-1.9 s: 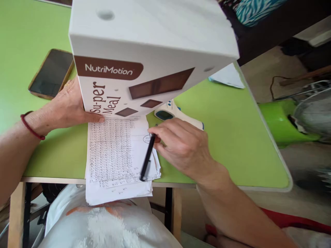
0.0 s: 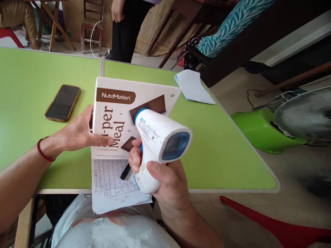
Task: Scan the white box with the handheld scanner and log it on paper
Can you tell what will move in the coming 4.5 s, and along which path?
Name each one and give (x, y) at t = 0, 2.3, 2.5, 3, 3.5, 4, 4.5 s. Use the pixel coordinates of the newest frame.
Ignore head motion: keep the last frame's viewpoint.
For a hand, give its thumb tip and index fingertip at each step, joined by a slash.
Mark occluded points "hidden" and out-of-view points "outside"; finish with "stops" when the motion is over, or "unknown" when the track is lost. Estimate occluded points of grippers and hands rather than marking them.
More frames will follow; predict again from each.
white NutriMotion box: (128, 117) (126, 94) stops
white and blue handheld scanner: (158, 145) (161, 126) stops
black pen: (126, 171) (156, 147) (190, 137) (174, 143) stops
left hand: (119, 144)/(119, 121) (107, 139)/(100, 103) (108, 140)/(100, 98) (105, 140)/(100, 98) (104, 140)/(100, 101) (106, 139)/(100, 105) (107, 139)/(100, 109)
right hand: (145, 163)/(135, 151) (154, 142)/(154, 148) (152, 140)/(153, 141) (138, 141)/(144, 147) (139, 143)/(142, 148) stops

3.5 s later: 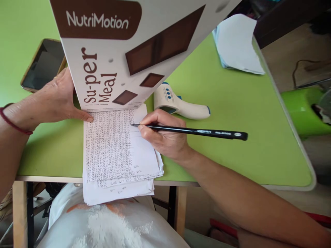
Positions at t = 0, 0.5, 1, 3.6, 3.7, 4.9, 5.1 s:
white NutriMotion box: (133, 50) (132, 49) (132, 49) (129, 41) (128, 47) (125, 100) (132, 97)
white and blue handheld scanner: (177, 104) (177, 104) (177, 104) (177, 104) (177, 104) (191, 162) (184, 154)
black pen: (190, 131) (192, 129) (193, 130) (143, 146) (143, 142) stops
left hand: (94, 123)/(92, 66) (97, 122)/(93, 73) (98, 122)/(92, 80) (96, 120)/(95, 74) unknown
right hand: (142, 126)/(146, 134) (143, 127)/(147, 133) (143, 128)/(147, 134) (169, 131)/(165, 138) (174, 122)/(167, 119) (161, 220)/(141, 164) (150, 216)/(139, 188)

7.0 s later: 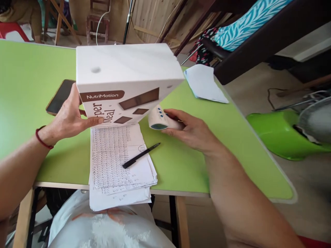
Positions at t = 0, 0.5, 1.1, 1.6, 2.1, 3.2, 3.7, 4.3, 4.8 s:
white NutriMotion box: (126, 88) (125, 86) (127, 84) (132, 85) stops
white and blue handheld scanner: (163, 120) (153, 124) (154, 126) stops
black pen: (141, 156) (141, 156) (220, 154) (173, 149) (170, 150) (173, 151) (173, 151) (174, 151) (176, 151)
left hand: (107, 126)/(99, 95) (108, 118)/(102, 94) (105, 129)/(101, 103) (104, 131)/(102, 102) (104, 133)/(102, 103) (104, 133)/(103, 103) (104, 132)/(103, 102) (101, 130)/(101, 104) (99, 130)/(100, 102)
right hand: (160, 128)/(161, 112) (153, 131)/(152, 120) (162, 141)/(167, 144) (138, 144)/(144, 147) (136, 143)/(143, 149) (138, 144)/(145, 149) (139, 143)/(145, 148) stops

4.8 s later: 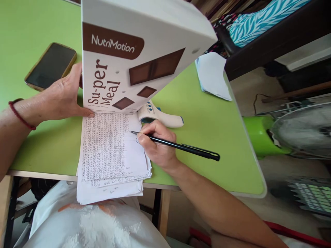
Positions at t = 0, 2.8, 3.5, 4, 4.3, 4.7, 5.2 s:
white NutriMotion box: (140, 59) (136, 78) (138, 78) (138, 28) (140, 42) (130, 55) hidden
white and blue handheld scanner: (157, 116) (142, 150) (142, 149) (209, 125) (156, 114) (151, 114) (157, 114)
black pen: (176, 145) hidden hidden (132, 145) (132, 145) (132, 145) (168, 147)
left hand: (92, 116)/(94, 80) (112, 123)/(111, 96) (114, 125)/(117, 103) (106, 103)/(102, 74) (104, 100)/(92, 56) (104, 105)/(96, 65) unknown
right hand: (138, 133)/(144, 139) (120, 165)/(120, 151) (123, 165)/(121, 149) (162, 147)/(168, 127) (153, 121)/(158, 108) (153, 123)/(155, 113) (156, 133)/(155, 137)

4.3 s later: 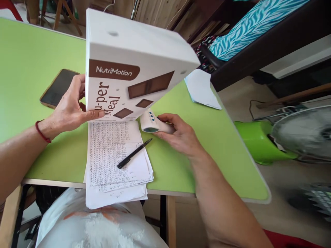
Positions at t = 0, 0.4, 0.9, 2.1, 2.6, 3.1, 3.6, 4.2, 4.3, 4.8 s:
white NutriMotion box: (134, 72) (128, 79) hidden (133, 78) stops
black pen: (134, 154) (134, 154) (168, 153) (167, 149) (168, 149) (169, 148) (168, 150) (171, 147) stops
right hand: (152, 130)/(156, 118) (152, 131)/(153, 122) (155, 140)/(154, 144) (135, 142)/(138, 148) (136, 141)/(140, 147) (137, 141)/(139, 147) (137, 141)/(141, 148) (139, 141)/(141, 146) stops

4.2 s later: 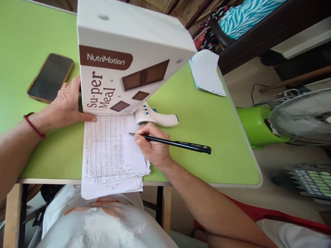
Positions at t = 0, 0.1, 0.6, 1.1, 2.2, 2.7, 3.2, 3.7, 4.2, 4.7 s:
white NutriMotion box: (130, 61) (130, 61) (130, 60) (130, 61) (129, 62) (134, 87) (131, 85) (134, 85) (133, 85) (125, 49)
white and blue handheld scanner: (154, 117) (154, 117) (154, 117) (154, 117) (148, 117) (161, 159) (141, 150) (142, 150) (142, 150) (168, 106)
black pen: (171, 143) (170, 142) (173, 143) (173, 145) (113, 154) stops
left hand: (96, 123)/(97, 83) (97, 123)/(98, 84) (96, 123)/(96, 83) (96, 123)/(96, 81) (104, 110)/(91, 75) (112, 124)/(96, 103) (113, 125)/(97, 102) (112, 126)/(99, 106) (110, 125)/(101, 102) (102, 107)/(83, 73)
right hand: (137, 135)/(139, 141) (137, 135)/(139, 141) (138, 134)/(141, 140) (138, 135)/(142, 142) (155, 126)/(149, 113) (149, 178)/(137, 149) (129, 163)/(122, 147) (129, 164)/(124, 151) (128, 163)/(121, 146) (159, 125)/(163, 103)

